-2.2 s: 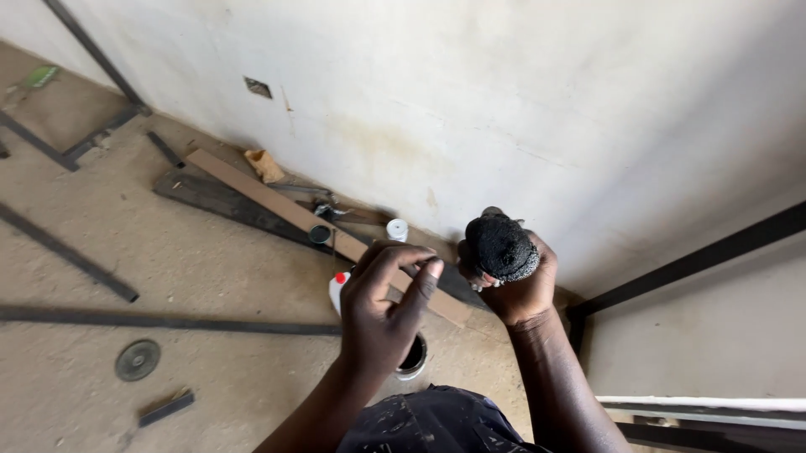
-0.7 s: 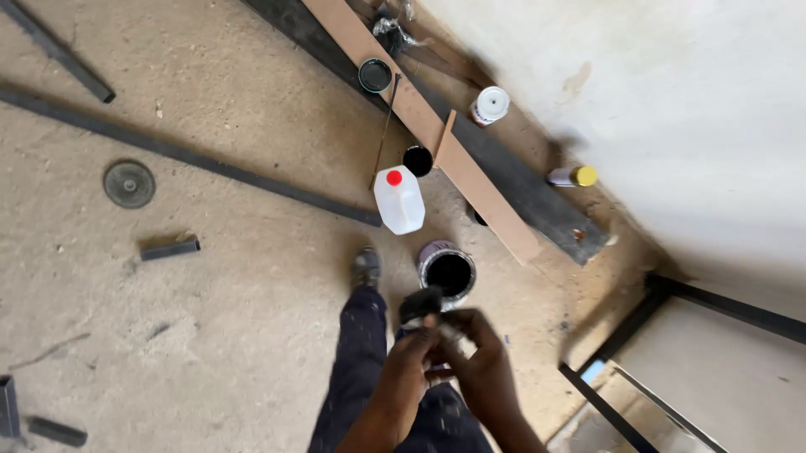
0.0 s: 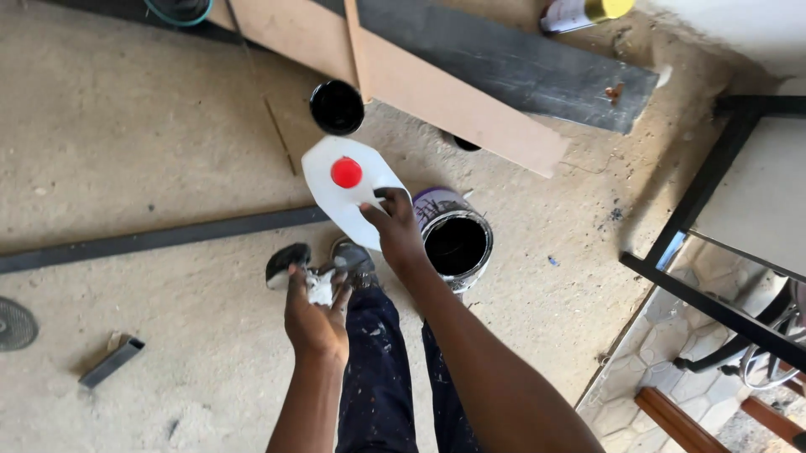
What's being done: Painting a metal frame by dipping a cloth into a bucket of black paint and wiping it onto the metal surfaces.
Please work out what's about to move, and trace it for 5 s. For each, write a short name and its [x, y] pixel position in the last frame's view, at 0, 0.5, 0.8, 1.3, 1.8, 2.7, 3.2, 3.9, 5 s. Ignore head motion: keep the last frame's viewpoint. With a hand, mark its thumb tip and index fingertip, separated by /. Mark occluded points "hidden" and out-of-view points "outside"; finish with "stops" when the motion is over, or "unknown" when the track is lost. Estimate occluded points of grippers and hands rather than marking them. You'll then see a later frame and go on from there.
paint-soaked cloth: [300, 272] [471, 245] [601, 248] [515, 262] [430, 282] [236, 342] [183, 326] [214, 330] [8, 291]
purple bucket of black paint: [451, 237] [451, 237] [451, 237] [451, 237] [451, 237] [347, 259] [286, 218] [274, 199] [39, 172]
white plastic jug with red cap: [355, 191] [540, 220] [639, 220] [606, 185] [597, 186] stops
left hand: [290, 263]/[308, 266] [472, 248]/[478, 245] [612, 260]/[601, 257] [525, 262]/[520, 272] [438, 281]/[439, 290] [234, 344]/[256, 332] [172, 324]/[211, 311] [201, 333]/[237, 313] [8, 299]/[26, 279]
right hand: [361, 202]/[375, 192] [618, 270]/[621, 268] [702, 244]/[709, 249] [628, 221]/[648, 215] [475, 283]/[492, 264] [368, 305]/[370, 302] [289, 295]/[276, 235] [283, 298]/[278, 279] outside/[6, 174]

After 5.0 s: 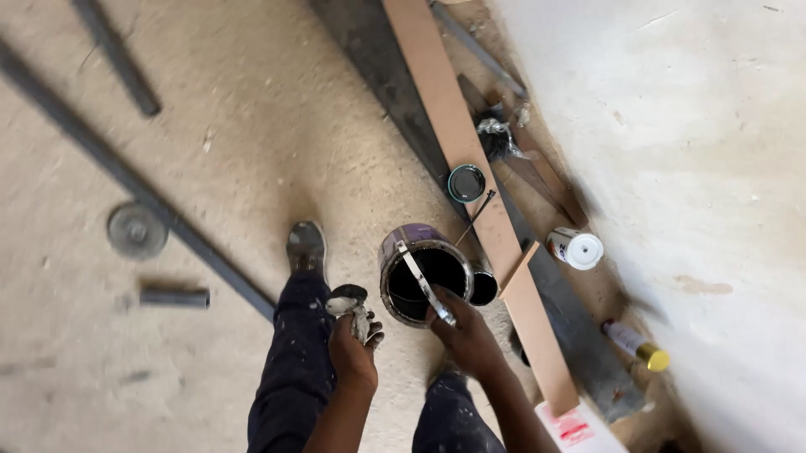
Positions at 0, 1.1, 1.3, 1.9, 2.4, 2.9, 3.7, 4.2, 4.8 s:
paint-soaked cloth: [349, 306] [363, 228] [359, 234] [350, 229] [347, 226] [349, 228] [357, 232] [352, 229] [386, 232]
purple bucket of black paint: [424, 276] [405, 203] [404, 202] [402, 217] [409, 235] [413, 230] [429, 237] [404, 240] [425, 224]
left hand: [349, 312]/[360, 306] [365, 234]/[369, 233] [363, 239]/[365, 237] [352, 236]/[354, 234] [349, 232]/[350, 231] [351, 234]/[354, 234] [359, 237]/[361, 235] [355, 237]/[357, 236] [389, 244]/[390, 241]
right hand: [430, 310]/[435, 284] [392, 228]/[392, 222] [384, 234]/[396, 222] [407, 254]/[411, 238] [418, 271]/[420, 255] [421, 265]/[424, 252] [423, 271]/[438, 255] [421, 272]/[430, 254] [430, 255]/[447, 267]

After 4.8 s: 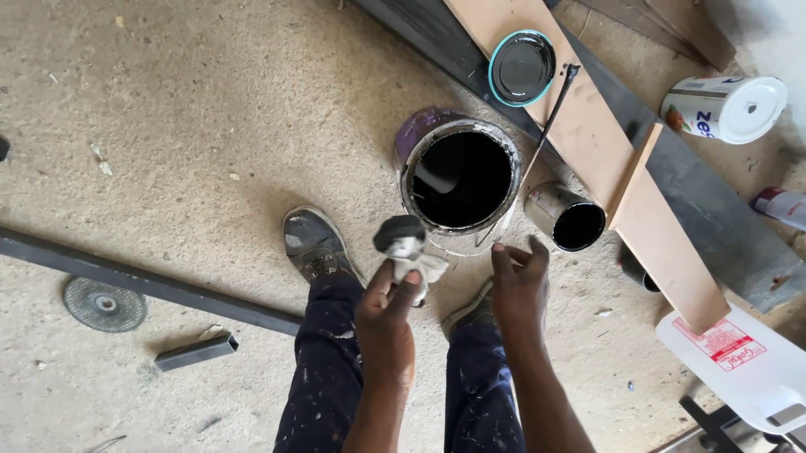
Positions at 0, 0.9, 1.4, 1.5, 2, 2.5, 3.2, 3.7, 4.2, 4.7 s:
paint-soaked cloth: [404, 248] [447, 208] [449, 157] [449, 153] [445, 166] [443, 181] [446, 193] [437, 185] [448, 151] [453, 179]
left hand: [416, 277]/[416, 254] [429, 274]/[432, 248] [438, 266]/[426, 238] [438, 264]/[426, 237] [433, 264]/[426, 240] [432, 268]/[427, 245] [430, 270]/[427, 247] stops
right hand: [492, 245]/[524, 247] [456, 203]/[453, 213] [447, 155]/[449, 158] [449, 152]/[449, 160] [451, 149]/[446, 161] [454, 165]/[449, 171] [454, 178]/[455, 184] [451, 173]/[444, 173] [447, 150]/[454, 164] [467, 165]/[462, 167]

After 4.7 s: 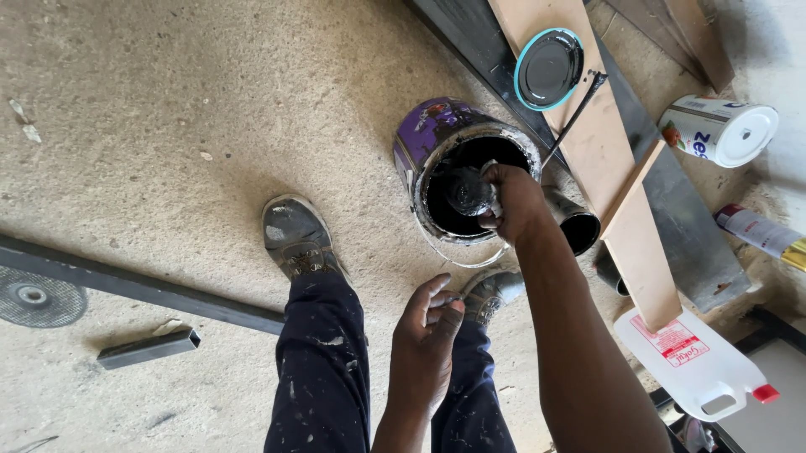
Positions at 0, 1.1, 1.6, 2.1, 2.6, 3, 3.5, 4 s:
paint-soaked cloth: [472, 193] [525, 252] hidden hidden hidden hidden hidden hidden
left hand: [458, 304]/[451, 278] [383, 327]/[391, 306] unknown
right hand: [488, 179]/[484, 181] [537, 252]/[547, 244] unknown

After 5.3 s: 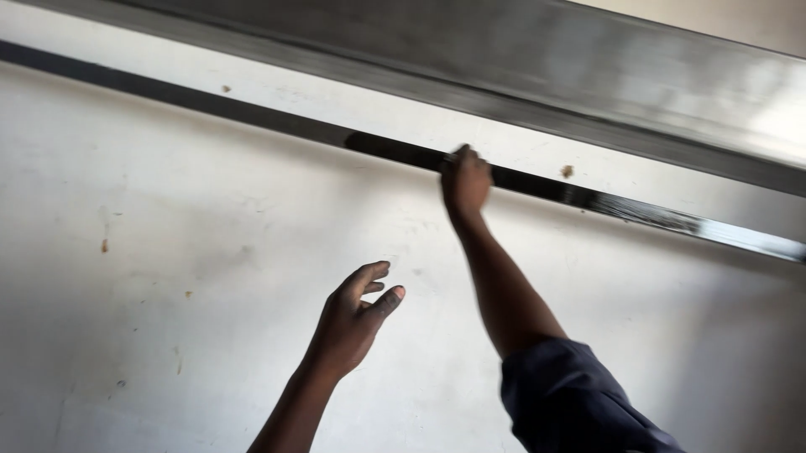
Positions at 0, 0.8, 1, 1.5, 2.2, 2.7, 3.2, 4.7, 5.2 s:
paint-soaked cloth: [456, 159] [722, 235] [645, 210] [428, 154] [301, 136] [419, 171] [226, 116] [30, 217] outside
left hand: [401, 292]/[391, 268] [526, 313]/[506, 295] [488, 309]/[468, 291] [269, 293]/[270, 278] outside outside/[19, 221] [45, 216]/[40, 167] outside outside
right hand: [456, 164]/[458, 160] [741, 237]/[746, 235] [655, 210]/[661, 210] [435, 150]/[440, 148] [303, 135]/[304, 133] [430, 170]/[427, 167] [225, 119]/[236, 112] [32, 215]/[35, 205] outside

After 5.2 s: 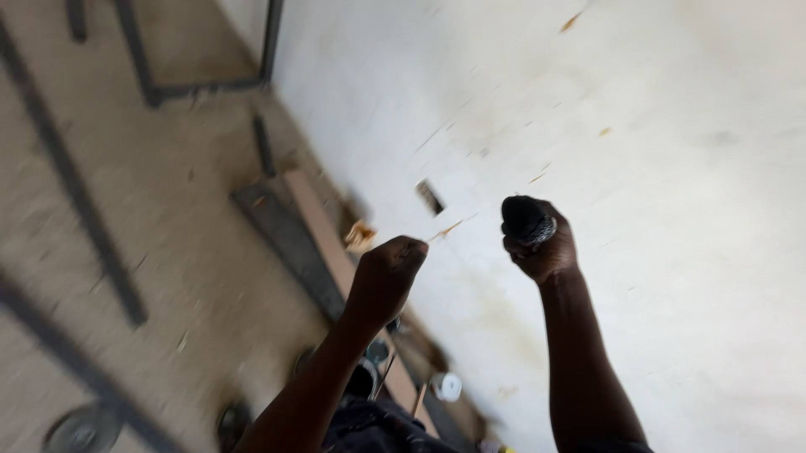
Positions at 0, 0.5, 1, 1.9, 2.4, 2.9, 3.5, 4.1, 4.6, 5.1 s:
paint-soaked cloth: [528, 221] [447, 321] [388, 382] [388, 338] [359, 272] [375, 251] [347, 229] [359, 239] [349, 234] [315, 254]
purple bucket of black paint: [359, 375] [359, 375] [359, 375] [373, 333] [351, 270] [349, 243] [328, 228] [338, 236] stops
left hand: [423, 245]/[425, 249] [353, 314]/[357, 319] [353, 346]/[348, 355] [367, 316]/[357, 323] [331, 276]/[324, 282] [291, 226]/[284, 236] [309, 226]/[299, 238] [334, 221]/[322, 235] [336, 225]/[325, 244] [314, 213]/[313, 230]
right hand: [529, 198]/[533, 213] [453, 305]/[451, 310] [380, 382]/[383, 385] [385, 334]/[382, 336] [354, 270]/[351, 278] [371, 248]/[368, 253] [343, 228]/[342, 233] [352, 238]/[351, 245] [342, 233]/[339, 237] [312, 254]/[310, 256]

